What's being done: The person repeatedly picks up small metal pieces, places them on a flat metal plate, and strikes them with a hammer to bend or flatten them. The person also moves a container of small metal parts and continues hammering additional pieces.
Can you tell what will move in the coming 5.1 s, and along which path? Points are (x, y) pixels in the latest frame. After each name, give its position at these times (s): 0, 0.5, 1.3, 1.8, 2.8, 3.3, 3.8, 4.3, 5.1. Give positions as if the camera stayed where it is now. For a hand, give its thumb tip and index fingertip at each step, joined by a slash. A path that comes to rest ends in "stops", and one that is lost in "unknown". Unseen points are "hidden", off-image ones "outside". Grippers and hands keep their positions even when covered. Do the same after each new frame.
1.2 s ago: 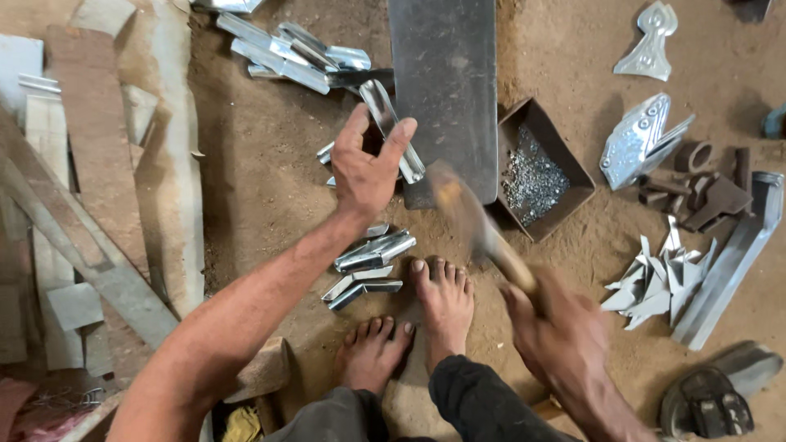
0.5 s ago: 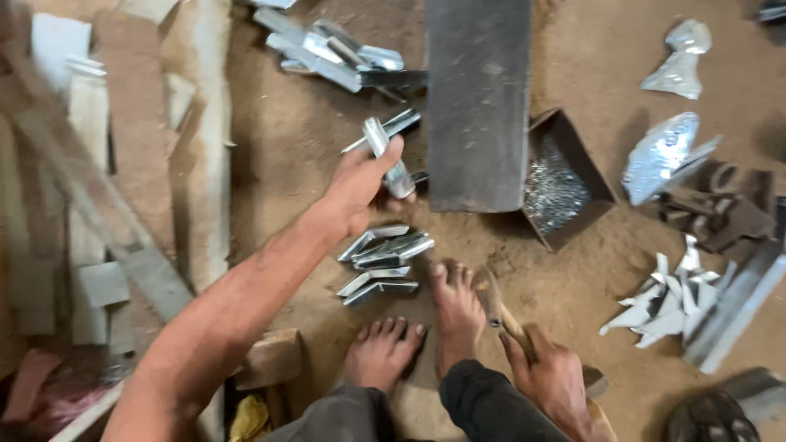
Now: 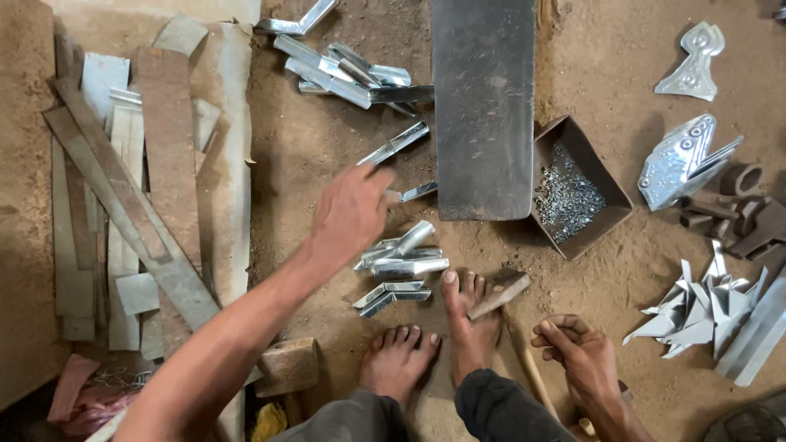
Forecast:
wooden-handled hammer: (521, 346) (521, 346) (521, 346) (521, 346) (524, 328) (525, 327) (531, 262) (516, 243) (554, 276)
shiny bent metal channel piece: (411, 194) (392, 192) (420, 263) stops
shiny bent metal channel piece: (394, 145) (394, 145) (413, 130) (417, 127) (436, 103) (441, 117) (449, 131) (440, 128) (431, 132)
left hand: (392, 202)/(386, 194) (366, 205)/(372, 196) (385, 145)/(388, 110) (430, 114)/(424, 118) (436, 87)/(419, 90) (441, 108)/(422, 99) (447, 127)/(430, 122) (451, 129)/(427, 128) (455, 124)/(432, 111)
right hand: (544, 329)/(542, 325) (540, 323)/(537, 312) (492, 250)/(491, 238) (506, 285)/(519, 269) (532, 359)/(547, 367) (528, 362)/(540, 370) (546, 316)/(549, 315) (535, 294)/(542, 262) (540, 290)/(558, 269)

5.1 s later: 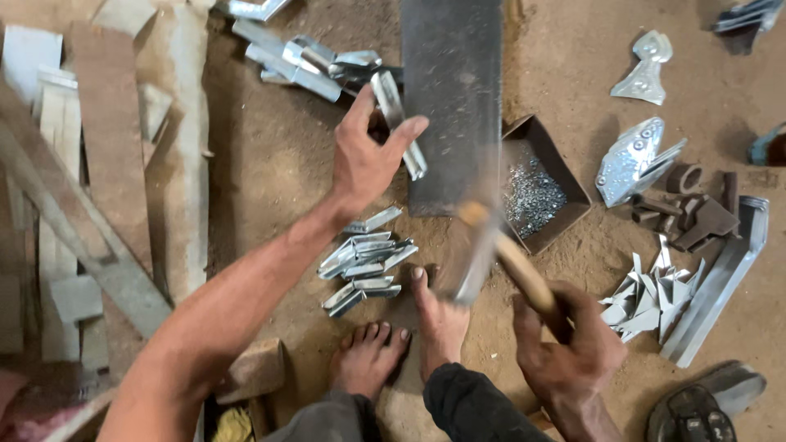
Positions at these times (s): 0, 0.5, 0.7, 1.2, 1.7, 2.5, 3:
wooden-handled hammer: (518, 270) (476, 255) (489, 321) (495, 322) (495, 322) (491, 317) (480, 248)
shiny bent metal channel piece: (398, 125) (401, 123) (428, 154) (423, 166) (391, 123) (401, 138) (401, 137)
left hand: (422, 119)/(400, 105) (428, 121)/(400, 96) (439, 152)/(398, 81) (437, 172)/(403, 121) (409, 109)/(375, 87) (420, 134)/(404, 125) (421, 134)/(403, 130)
right hand: (505, 284)/(521, 263) (480, 284)/(496, 285) (497, 309)/(508, 309) (539, 212)/(538, 201) (502, 212)/(501, 204) (490, 338)/(500, 340) (501, 302)/(516, 306)

